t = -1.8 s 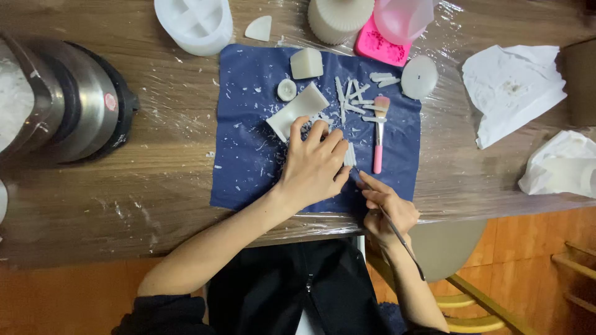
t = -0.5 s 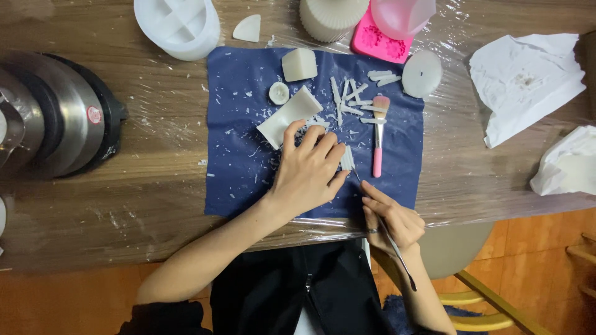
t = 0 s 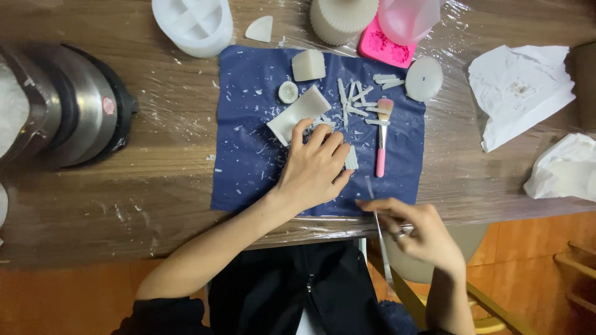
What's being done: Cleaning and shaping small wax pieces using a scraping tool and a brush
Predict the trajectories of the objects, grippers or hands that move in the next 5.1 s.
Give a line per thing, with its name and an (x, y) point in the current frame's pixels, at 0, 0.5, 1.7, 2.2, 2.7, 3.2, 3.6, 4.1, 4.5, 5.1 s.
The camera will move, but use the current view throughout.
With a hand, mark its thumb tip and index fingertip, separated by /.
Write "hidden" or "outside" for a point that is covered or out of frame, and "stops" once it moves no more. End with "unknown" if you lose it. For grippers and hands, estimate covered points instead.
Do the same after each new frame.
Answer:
long metal scraping tool: (381, 237) (413, 196) (429, 186) (428, 190) (421, 192) (410, 189) (415, 187) (404, 196) (394, 210) (388, 216)
left hand: (348, 167)/(343, 151) (348, 168)/(364, 148) (346, 157)/(343, 158) (346, 159)/(345, 156) (347, 159)/(349, 156) (345, 158)/(348, 155) (345, 156)/(348, 154) (357, 181)/(345, 147) (354, 170)/(344, 153) (351, 167)/(346, 151)
right hand: (384, 223)/(366, 210) (387, 190)/(386, 182) (408, 180)/(396, 173) (406, 190)/(396, 179) (401, 185)/(394, 179) (391, 181)/(386, 177) (396, 181)/(386, 171) (393, 191)/(386, 171) (383, 201)/(375, 174) (372, 198)/(371, 190)

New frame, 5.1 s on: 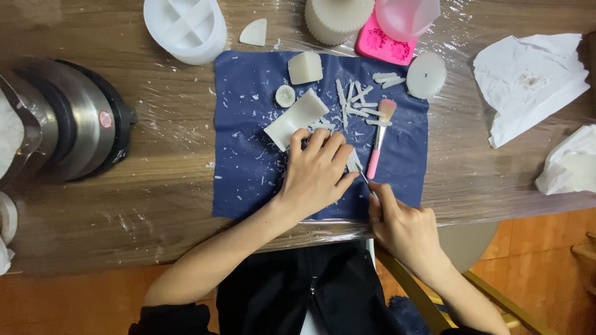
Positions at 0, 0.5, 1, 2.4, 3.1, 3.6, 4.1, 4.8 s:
long metal scraping tool: (391, 219) (388, 217) (388, 218) (385, 219) (381, 206) (389, 203) (387, 206) (392, 210)
thin white wax strip: hidden hidden hidden (355, 158) (353, 158) (357, 155) (358, 152) (366, 145)
right hand: (374, 200)/(374, 192) (373, 197)/(368, 186) (373, 207)/(366, 186) (372, 209)/(365, 182) (365, 191)/(359, 174) (368, 189)/(360, 172) (367, 184)/(362, 175) (369, 192)/(364, 174)

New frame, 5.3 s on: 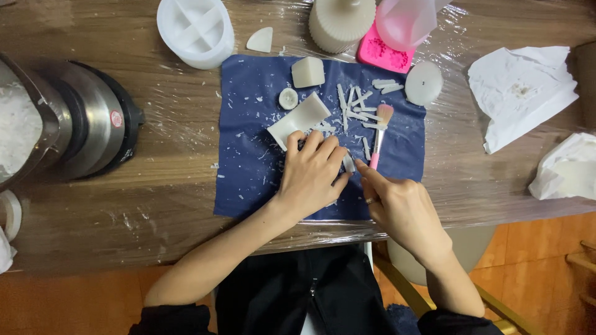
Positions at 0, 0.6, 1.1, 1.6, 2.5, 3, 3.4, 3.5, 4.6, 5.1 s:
long metal scraping tool: (393, 207) (389, 223) (388, 210) (384, 215) (381, 208) (390, 228) (391, 223) (386, 218) (383, 220) (388, 207)
right hand: (368, 188)/(361, 179) (379, 218)/(368, 198) (371, 196)/(363, 174) (373, 205)/(360, 179) (369, 191)/(357, 165) (380, 218)/(367, 188) (378, 207)/(366, 180) (375, 203)/(364, 175) (375, 213)/(363, 180) (376, 191)/(362, 168)

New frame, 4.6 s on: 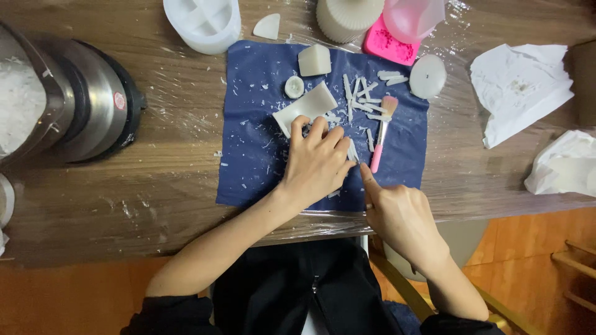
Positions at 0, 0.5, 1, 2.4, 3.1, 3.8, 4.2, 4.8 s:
long metal scraping tool: (385, 211) (391, 197) (382, 198) (385, 204) (391, 204) (388, 209) (397, 216) (392, 213)
right hand: (376, 203)/(365, 171) (379, 181)/(365, 159) (372, 189)/(360, 159) (374, 193)/(363, 163) (383, 197)/(367, 166) (380, 200)/(365, 168) (391, 214)/(378, 178) (383, 203)/(366, 170)

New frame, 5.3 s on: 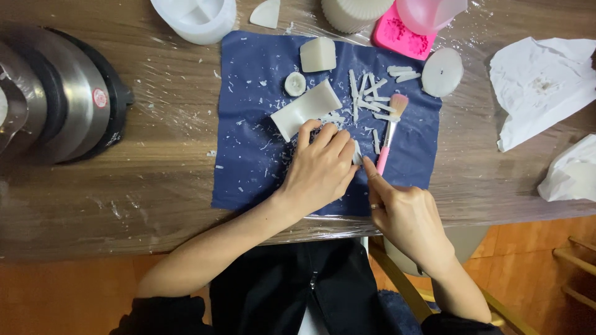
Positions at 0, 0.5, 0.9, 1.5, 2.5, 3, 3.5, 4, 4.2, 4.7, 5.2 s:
long metal scraping tool: (388, 212) (385, 202) (391, 221) (392, 218) (387, 207) (390, 212) (389, 212) (388, 206) (387, 204) (384, 197) (404, 206)
left hand: (354, 164)/(350, 144) (355, 163)/(348, 149) (356, 162)/(345, 151) (355, 163)/(346, 151) (354, 163)/(346, 151) (354, 162)/(345, 151) (355, 163)/(346, 152) (354, 163)/(345, 154) (354, 162)/(345, 155) (356, 165)/(345, 151) (355, 161)/(352, 155)
right hand: (377, 195)/(366, 166) (372, 185)/(362, 155) (381, 208)/(369, 174) (382, 202)/(369, 171) (372, 186)/(362, 161) (374, 196)/(366, 165) (375, 193)/(366, 166) (373, 190)/(363, 160) (372, 188)/(361, 159) (368, 181)/(361, 149) (391, 182)/(377, 156)

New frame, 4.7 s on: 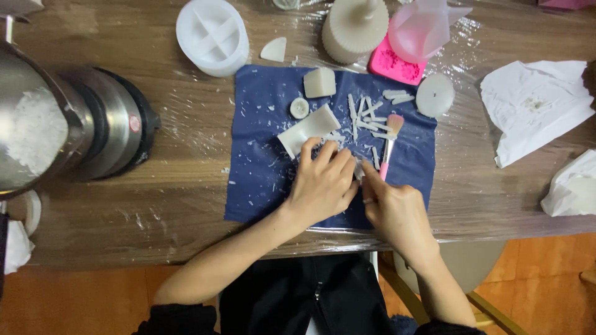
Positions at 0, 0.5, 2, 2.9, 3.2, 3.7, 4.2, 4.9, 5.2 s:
long metal scraping tool: (385, 210) (403, 218) hidden hidden (437, 182) (419, 185) (415, 175) (400, 153) (401, 151)
left hand: (357, 180)/(346, 167) (356, 177)/(353, 171) (375, 194)/(373, 197) (364, 171)/(365, 166) (331, 198)/(344, 174) (353, 189)/(354, 165) (359, 182)/(349, 170) stops
right hand: (370, 196)/(362, 166) (390, 196)/(376, 171) unknown

